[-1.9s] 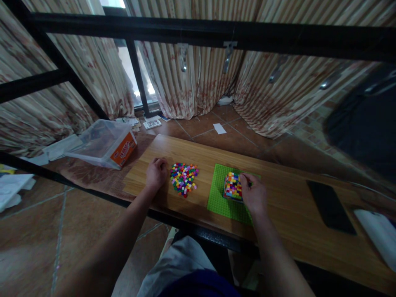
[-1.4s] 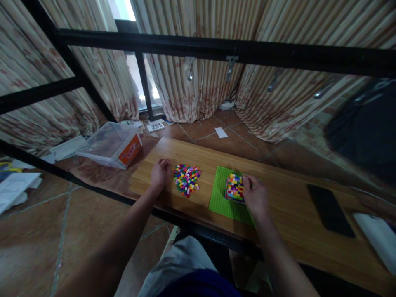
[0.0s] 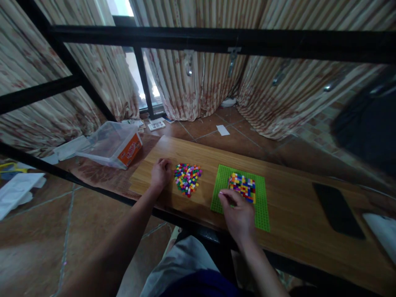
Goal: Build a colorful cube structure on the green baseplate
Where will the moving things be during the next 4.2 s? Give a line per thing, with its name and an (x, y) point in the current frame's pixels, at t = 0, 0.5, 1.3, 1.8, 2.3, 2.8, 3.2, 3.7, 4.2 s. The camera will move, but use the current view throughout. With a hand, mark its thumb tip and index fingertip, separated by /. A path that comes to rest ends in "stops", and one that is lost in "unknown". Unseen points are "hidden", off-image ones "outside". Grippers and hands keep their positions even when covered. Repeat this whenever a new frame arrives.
small yellow brick: hidden (197, 185) (197, 185) (197, 185) (197, 185) (197, 184) (228, 186) (244, 176) (243, 175)
right hand: (223, 194)/(219, 194) (246, 183)/(242, 181) (246, 177)/(248, 175) (245, 177)/(243, 176) (214, 188)/(209, 185) (199, 185)/(196, 188) (230, 188)/(227, 186) (249, 177)/(243, 176) (249, 177)/(242, 175)

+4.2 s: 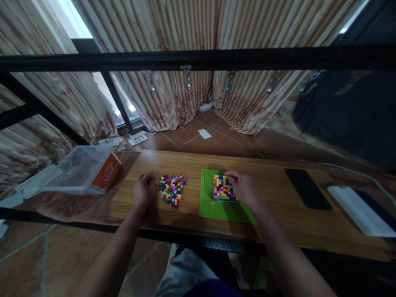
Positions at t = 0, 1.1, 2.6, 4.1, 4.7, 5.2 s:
small red brick: hidden hidden (181, 202) (224, 187) (229, 178) (231, 177)
right hand: (230, 177)/(223, 176) (226, 174)/(223, 178) (183, 202)/(183, 202) (225, 189)/(222, 184) (231, 179)/(228, 178) (230, 177)/(229, 175)

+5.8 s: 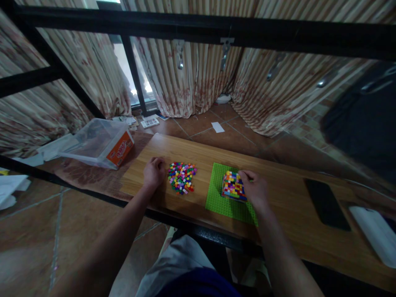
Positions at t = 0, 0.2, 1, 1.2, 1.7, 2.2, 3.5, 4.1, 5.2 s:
small red brick: (192, 189) (192, 189) (192, 189) (192, 189) (191, 190) (241, 184) (242, 177) hidden hidden
right hand: (240, 172)/(237, 174) (240, 172)/(236, 178) (209, 193)/(204, 190) (194, 194)/(192, 191) (193, 190)/(192, 193) (242, 188)/(238, 185) (241, 177)/(242, 176) (246, 177)/(246, 176) (189, 190)/(185, 192)

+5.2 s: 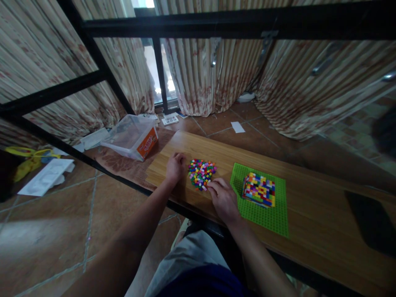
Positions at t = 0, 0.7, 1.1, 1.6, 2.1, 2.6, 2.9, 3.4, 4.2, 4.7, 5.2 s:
small pink brick: (205, 188) (265, 184) (264, 182) hidden hidden hidden hidden hidden hidden hidden hidden
right hand: (209, 186)/(205, 187) (270, 185)/(264, 184) (267, 184)/(263, 181) (271, 178)/(270, 175) (266, 177)/(262, 176) (282, 183)/(275, 178) (219, 194)/(216, 191) (206, 189)/(205, 191) (215, 190)/(211, 191) (216, 185)/(211, 186) (195, 175)/(192, 172)

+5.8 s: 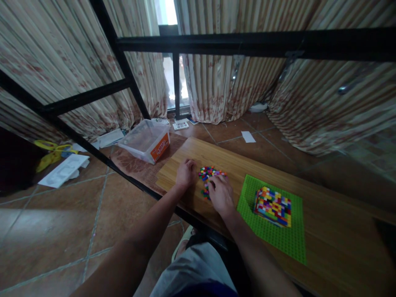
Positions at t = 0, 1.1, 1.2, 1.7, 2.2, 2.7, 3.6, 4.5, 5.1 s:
small white brick: hidden (228, 185) (228, 185) (228, 185) (228, 185) (228, 185) (228, 190) (283, 196) hidden
right hand: (210, 182)/(207, 182) (287, 195)/(283, 192) (285, 195)/(281, 192) (283, 195)/(280, 193) (282, 195)/(279, 193) (288, 194)/(283, 191) (231, 192)/(225, 194) (285, 196)/(279, 193) (286, 195)/(284, 195)

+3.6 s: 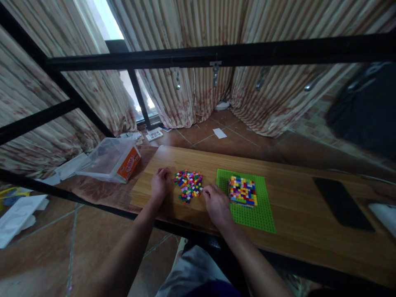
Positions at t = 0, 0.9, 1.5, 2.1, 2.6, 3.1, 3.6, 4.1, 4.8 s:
small white brick: (203, 190) (248, 182) hidden hidden hidden hidden hidden hidden hidden
small white brick: hidden (201, 189) (201, 189) (201, 189) (201, 189) (201, 189) (209, 194) (254, 191) (249, 182)
right hand: (206, 191)/(202, 195) (249, 181)/(245, 180) (250, 180)/(249, 180) (249, 181)/(251, 179) (242, 183)/(241, 181) (204, 190)/(200, 190) (208, 194)/(204, 197) (254, 193)/(250, 191) (249, 181)/(248, 181)

